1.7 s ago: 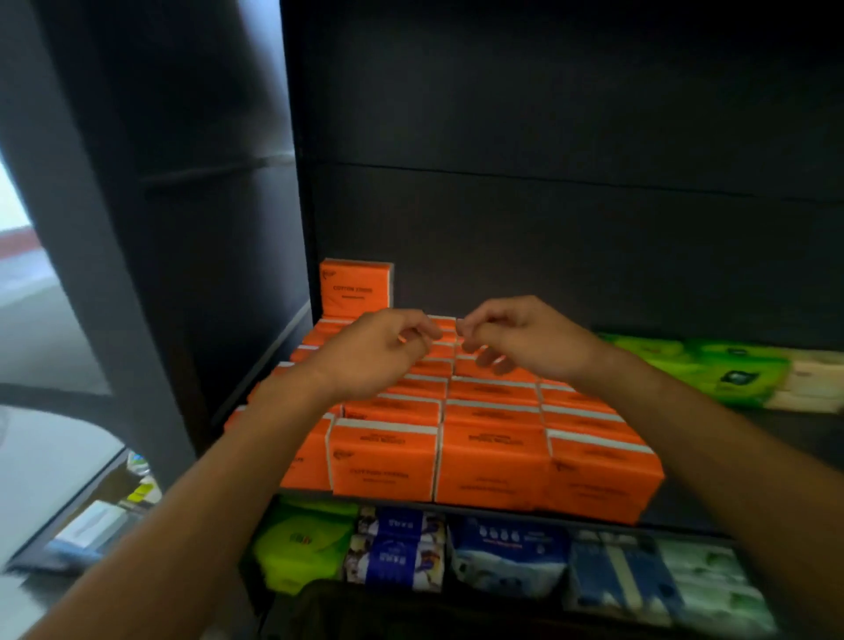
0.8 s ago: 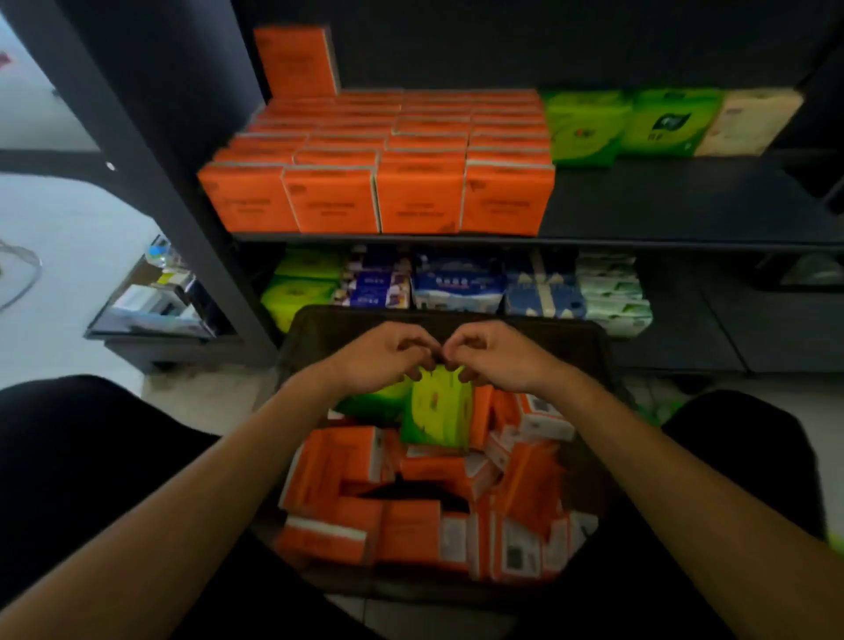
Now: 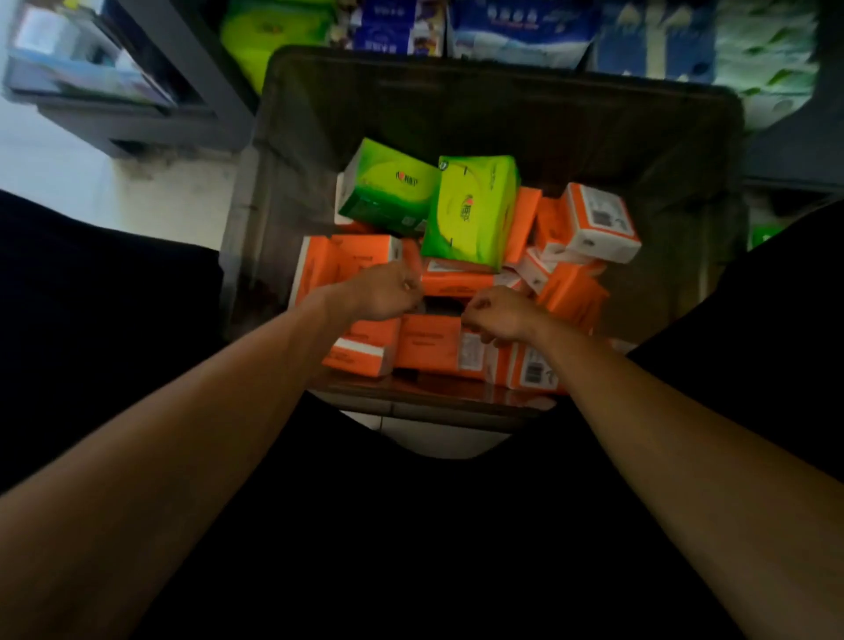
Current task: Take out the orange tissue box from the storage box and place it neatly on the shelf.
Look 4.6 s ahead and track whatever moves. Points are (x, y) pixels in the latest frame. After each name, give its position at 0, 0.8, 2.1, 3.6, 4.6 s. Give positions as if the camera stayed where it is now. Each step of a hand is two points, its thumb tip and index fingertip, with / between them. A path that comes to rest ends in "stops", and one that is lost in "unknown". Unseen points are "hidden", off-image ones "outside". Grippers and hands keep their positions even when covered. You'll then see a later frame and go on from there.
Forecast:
orange tissue pack: (437, 343) (427, 348) outside outside hidden
left hand: (412, 295)/(415, 304) (420, 331)/(434, 316) outside outside outside
right hand: (461, 315)/(461, 325) (436, 337)/(443, 336) outside outside outside

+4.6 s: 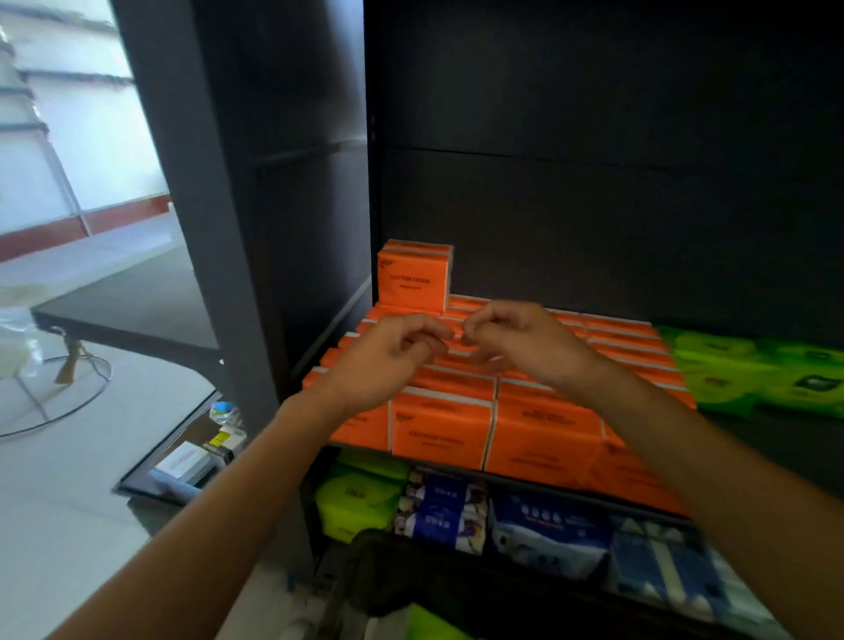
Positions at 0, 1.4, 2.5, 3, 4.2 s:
orange tissue pack: outside outside outside outside (447, 415)
left hand: (429, 342)/(455, 335) outside outside outside (389, 438)/(389, 391)
right hand: (467, 330)/(459, 333) outside outside outside (488, 434)/(476, 429)

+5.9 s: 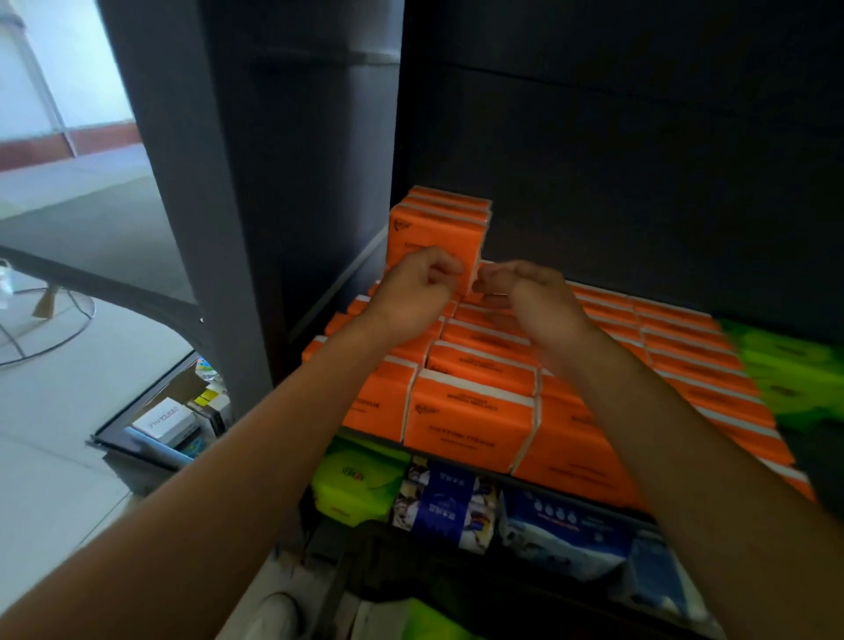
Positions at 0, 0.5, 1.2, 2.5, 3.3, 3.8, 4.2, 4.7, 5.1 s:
orange tissue pack: outside outside outside outside outside (537, 582) (483, 385) (449, 266) (442, 276)
left hand: (455, 274)/(468, 266) (554, 426)/(598, 428) outside outside outside (499, 601)/(496, 532) (429, 393)/(428, 355) (420, 284)/(374, 220) (414, 279)/(403, 244)
right hand: (485, 274)/(473, 274) (633, 436)/(603, 433) outside outside outside (617, 618)/(600, 566) (551, 380)/(557, 356) (464, 290)/(457, 272) (466, 274)/(482, 258)

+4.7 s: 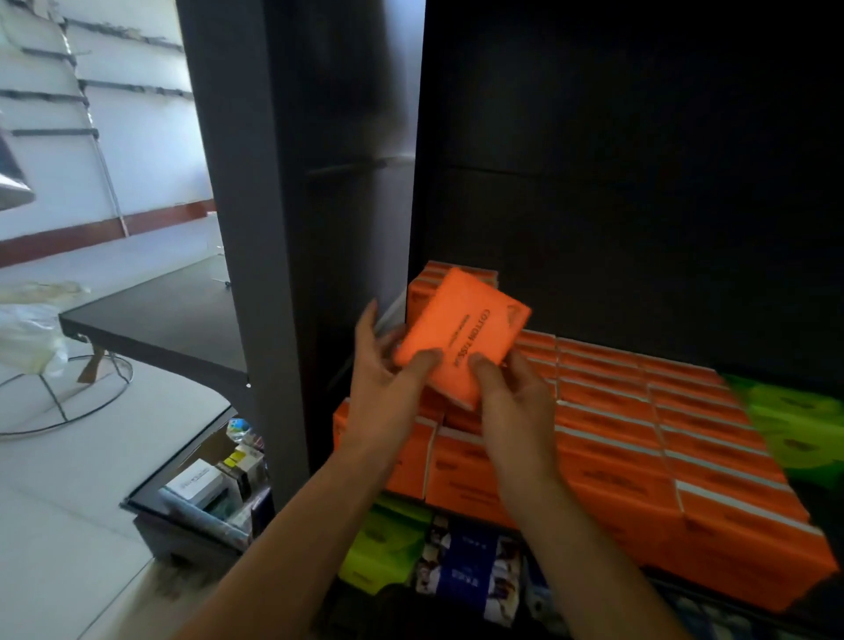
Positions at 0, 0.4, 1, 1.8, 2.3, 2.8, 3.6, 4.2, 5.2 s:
orange tissue pack: (462, 334) (455, 341) (443, 321) stops
left hand: (437, 350)/(397, 298) (431, 345)/(421, 315) (435, 348)/(446, 311) (468, 387)/(488, 355) (525, 569)/(567, 566) outside outside outside outside
right hand: (475, 354)/(468, 339) (477, 339)/(491, 324) (468, 321)/(488, 294) (489, 369)/(476, 371) (646, 577)/(635, 576) outside outside outside outside

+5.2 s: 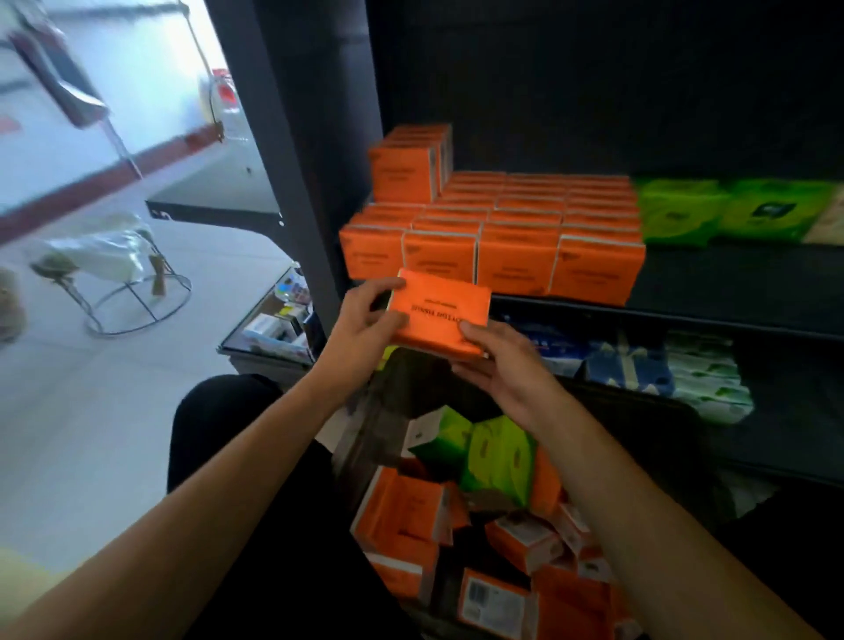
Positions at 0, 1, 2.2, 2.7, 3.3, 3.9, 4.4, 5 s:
orange tissue pack: (439, 314) (391, 181) (383, 171) (397, 173) (393, 178) stops
left hand: (407, 313)/(407, 284) (375, 212)/(372, 197) (398, 191)/(396, 173) (410, 185)/(395, 157) (397, 193)/(396, 166) (405, 194)/(421, 188) (472, 318)/(490, 318) (474, 500)/(479, 503)
right hand: (459, 325)/(461, 324) (396, 203)/(413, 195) (408, 187)/(420, 157) (409, 187)/(421, 163) (423, 192)/(424, 183) (445, 191)/(434, 187) (501, 317)/(497, 320) (521, 518)/(524, 520)

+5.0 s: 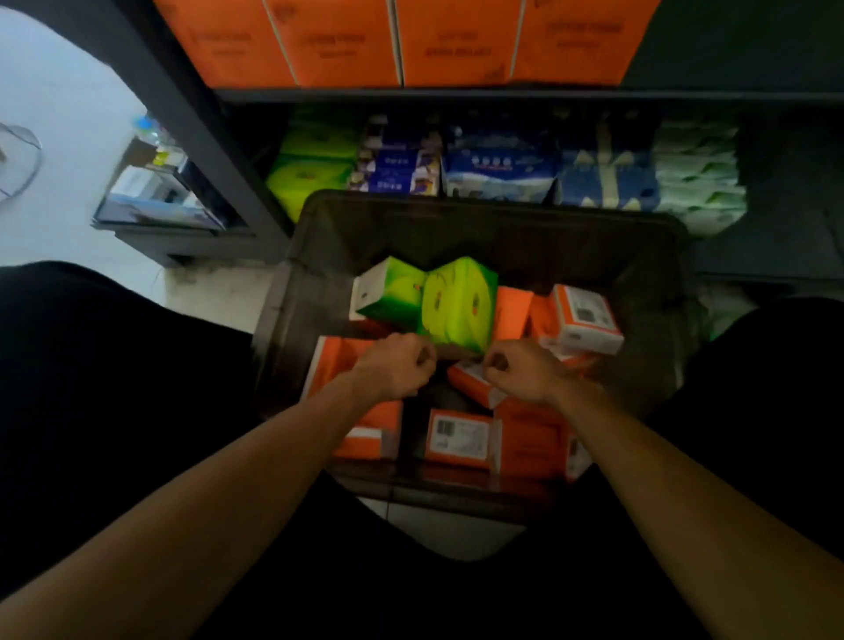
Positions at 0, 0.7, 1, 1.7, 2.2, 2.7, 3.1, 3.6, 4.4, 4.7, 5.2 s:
orange tissue pack: (475, 383) (474, 369) (466, 358) (409, 266) outside outside outside outside outside outside outside
left hand: (430, 362)/(437, 363) (455, 417)/(455, 412) (454, 410)/(444, 385) (400, 270)/(389, 255) (223, 41)/(217, 18) outside outside outside outside outside outside
right hand: (482, 371)/(486, 371) (495, 418)/(492, 396) (470, 373)/(485, 364) (443, 242)/(453, 241) (302, 15)/(323, 1) outside outside outside outside outside outside

